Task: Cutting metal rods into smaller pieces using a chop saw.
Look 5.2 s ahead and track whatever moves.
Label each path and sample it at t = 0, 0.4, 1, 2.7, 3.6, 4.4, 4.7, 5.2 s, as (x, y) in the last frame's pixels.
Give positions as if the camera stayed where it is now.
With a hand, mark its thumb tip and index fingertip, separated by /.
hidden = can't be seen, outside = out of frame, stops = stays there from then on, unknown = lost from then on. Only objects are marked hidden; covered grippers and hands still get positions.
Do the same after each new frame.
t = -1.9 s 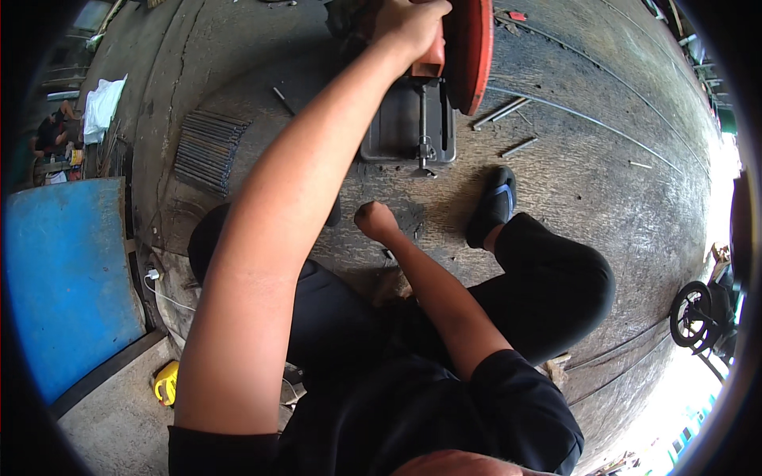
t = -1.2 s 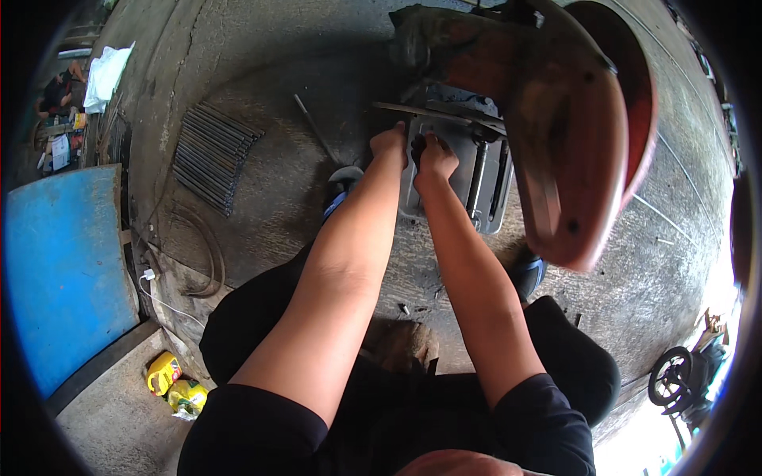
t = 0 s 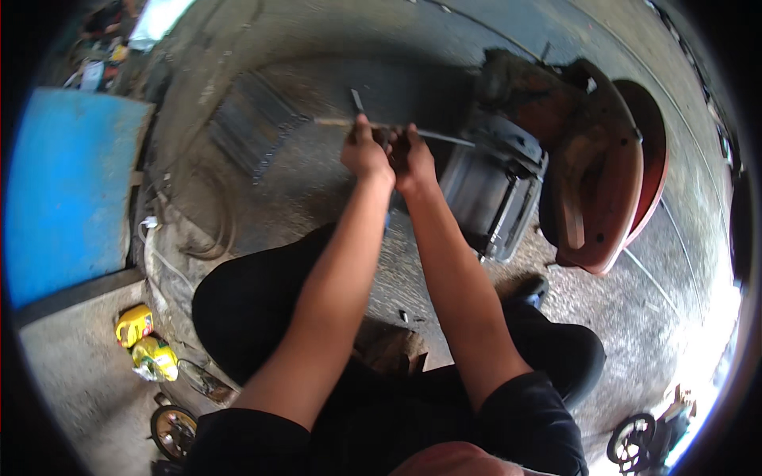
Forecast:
short steel rod: (394, 130) (278, 189) (642, 305) (688, 244) (703, 262) (563, 300) (535, 270) (540, 265)
orange chop saw: (601, 167) (601, 167) (601, 167) (601, 167) (601, 167) (604, 168) (572, 141) (570, 129)
left hand: (366, 118)/(369, 121) (308, 145)/(319, 169) (645, 294)/(617, 260) (687, 270)/(692, 245) (677, 217)/(673, 211) (618, 209)/(613, 160) (611, 151)/(588, 133) (597, 125)/(584, 112)
right hand: (411, 127)/(402, 129) (385, 185)/(369, 178) (591, 303)/(594, 272) (703, 257)/(685, 224) (704, 257)/(693, 241) (575, 282)/(566, 273) (533, 255)/(518, 255) (529, 249)/(516, 245)

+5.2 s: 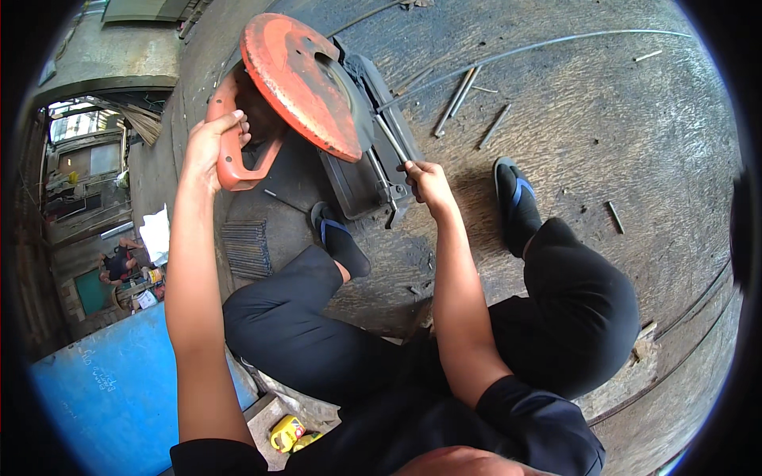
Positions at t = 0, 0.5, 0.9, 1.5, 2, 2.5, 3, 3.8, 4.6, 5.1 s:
short steel rod: (408, 168) (402, 179) (401, 181) (400, 181) (410, 178) (411, 183) (405, 184) (400, 187) (398, 185) (410, 191)
right hand: (407, 163)/(399, 171) (400, 174)/(393, 183) (397, 177)/(392, 184) (395, 179)/(395, 187) (409, 171)/(402, 184) (411, 174)/(404, 189) (405, 175)/(397, 191) (395, 178)/(392, 192) (393, 181)/(392, 190) (410, 173)/(400, 189)

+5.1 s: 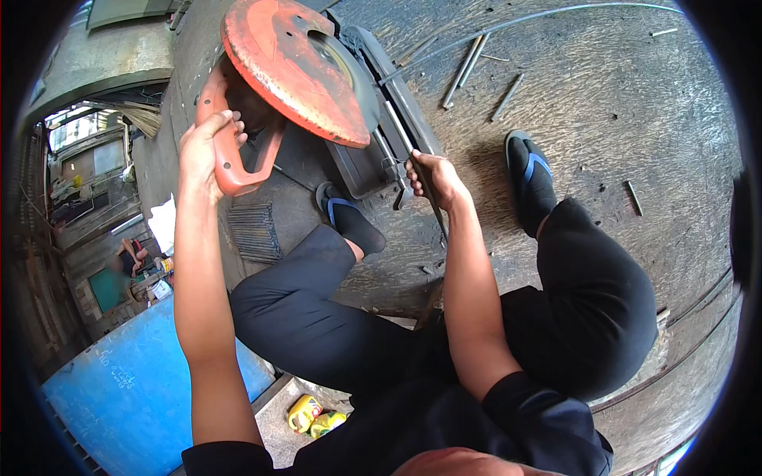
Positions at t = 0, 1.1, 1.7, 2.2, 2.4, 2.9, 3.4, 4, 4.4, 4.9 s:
short steel rod: (418, 168) (407, 167) (407, 166) (421, 157) (418, 156) (423, 163) (431, 163) (432, 161) (430, 165) (426, 165)
right hand: (418, 149)/(408, 167) (402, 156)/(399, 172) (399, 155)/(397, 171) (413, 146)/(409, 163) (411, 147)/(413, 158) (406, 149)/(410, 151) (412, 144)/(416, 157) (414, 144)/(413, 160) (410, 151)/(412, 157) (405, 155)/(410, 155)

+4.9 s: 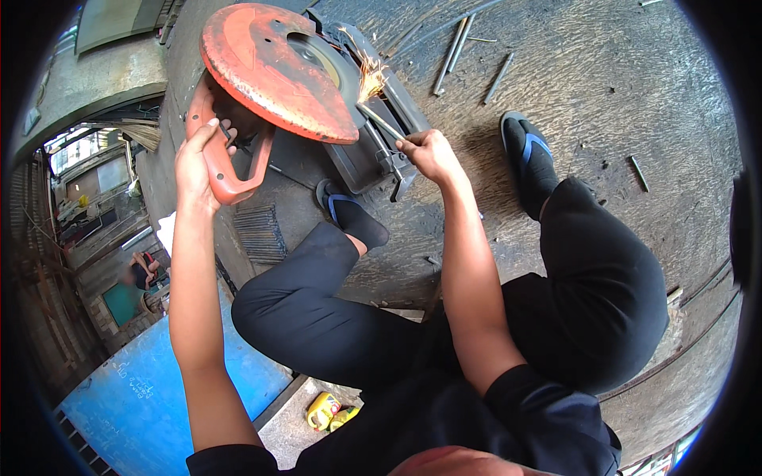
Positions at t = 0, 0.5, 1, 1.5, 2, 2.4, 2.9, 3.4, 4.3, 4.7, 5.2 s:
short steel rod: (420, 155) (420, 152) (418, 148) (414, 150) (408, 152) (406, 156) (405, 154) (415, 149) (402, 156) stops
right hand: (398, 146)/(403, 146) (402, 141)/(403, 144) (411, 135)/(405, 154) (406, 135)/(400, 156) (398, 141)/(396, 159) (393, 143)/(393, 160) (390, 149)/(392, 156) (409, 133)/(404, 158) (394, 141)/(399, 164) stops

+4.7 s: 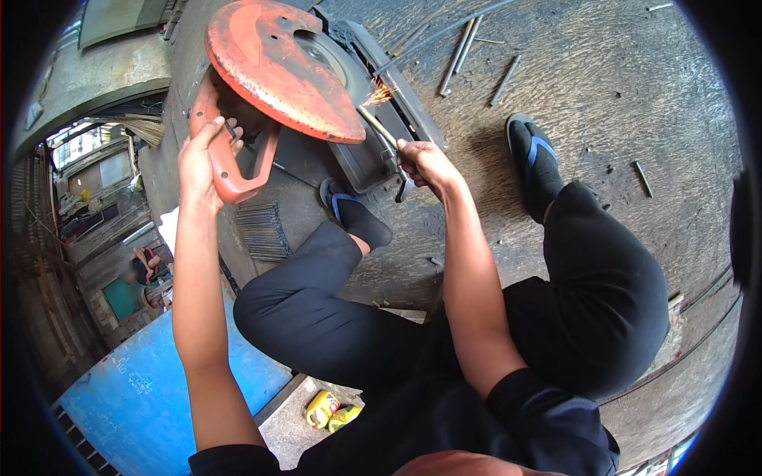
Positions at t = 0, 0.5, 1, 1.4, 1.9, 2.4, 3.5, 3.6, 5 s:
short steel rod: (406, 156) (407, 154) (406, 151) (414, 161) (409, 162) (408, 162) (434, 144) (439, 138) (423, 68)
right hand: (398, 142)/(401, 162) (396, 141)/(400, 160) (395, 144)/(400, 158) (414, 145)/(401, 162) (405, 145)/(399, 168) (399, 144)/(398, 164) (404, 135)/(414, 136) (409, 126)/(421, 126) (407, 77)/(415, 75)

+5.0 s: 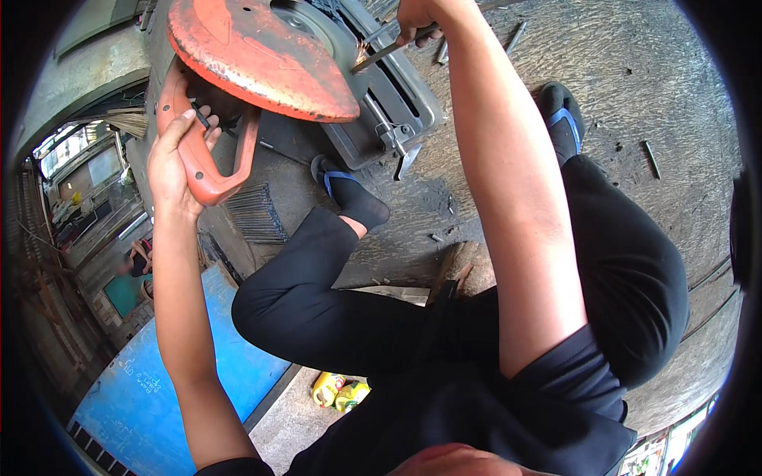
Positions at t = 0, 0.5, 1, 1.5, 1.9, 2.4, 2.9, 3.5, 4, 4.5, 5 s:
short steel rod: (421, 33) (420, 35) (426, 37) (434, 102) (429, 111) (415, 118) (413, 117) (411, 113) (435, 108) (420, 114) (413, 123)
right hand: (403, 44)/(412, 41) (406, 46)/(412, 44) (408, 50)/(414, 49) (429, 91)/(422, 104) (421, 97)/(414, 110) (404, 107)/(398, 118) (398, 107)/(394, 116) (393, 107)/(393, 110) (429, 91)/(417, 109) (410, 97)/(404, 119) (393, 102)/(397, 119)

